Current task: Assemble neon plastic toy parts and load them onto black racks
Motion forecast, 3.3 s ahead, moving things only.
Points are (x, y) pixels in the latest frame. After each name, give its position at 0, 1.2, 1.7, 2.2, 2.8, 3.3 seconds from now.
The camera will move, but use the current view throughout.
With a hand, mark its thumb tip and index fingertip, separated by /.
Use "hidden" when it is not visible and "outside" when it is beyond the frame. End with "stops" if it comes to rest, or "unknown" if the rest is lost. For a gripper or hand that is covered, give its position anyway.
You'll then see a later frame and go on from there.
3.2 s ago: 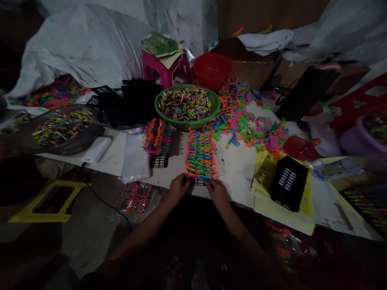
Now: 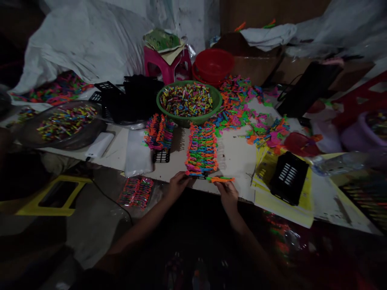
green and orange plastic toy: (221, 180) (206, 172) stops
right hand: (217, 182)/(216, 182) (207, 177)/(208, 173) stops

